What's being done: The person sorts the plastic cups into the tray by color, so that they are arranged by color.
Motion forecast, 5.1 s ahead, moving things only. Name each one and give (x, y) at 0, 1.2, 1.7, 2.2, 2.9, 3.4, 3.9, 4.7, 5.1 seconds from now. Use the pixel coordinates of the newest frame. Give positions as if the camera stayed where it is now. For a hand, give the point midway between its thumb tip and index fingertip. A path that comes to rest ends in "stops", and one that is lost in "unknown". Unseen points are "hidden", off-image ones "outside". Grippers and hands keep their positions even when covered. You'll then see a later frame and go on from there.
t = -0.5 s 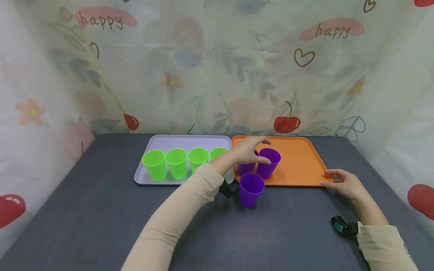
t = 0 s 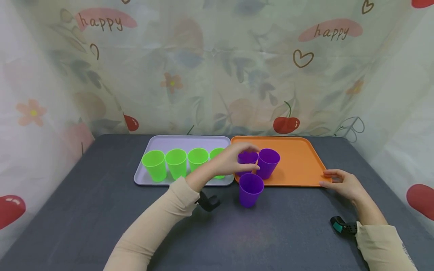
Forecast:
purple plastic cup: (251, 190) (251, 190) (251, 190) (251, 190) (251, 188) (260, 185) (272, 178) (287, 173) (293, 167)
left hand: (257, 160) (246, 181) (250, 181) (250, 181) (250, 180) (259, 177) (271, 172) (285, 167) (291, 162)

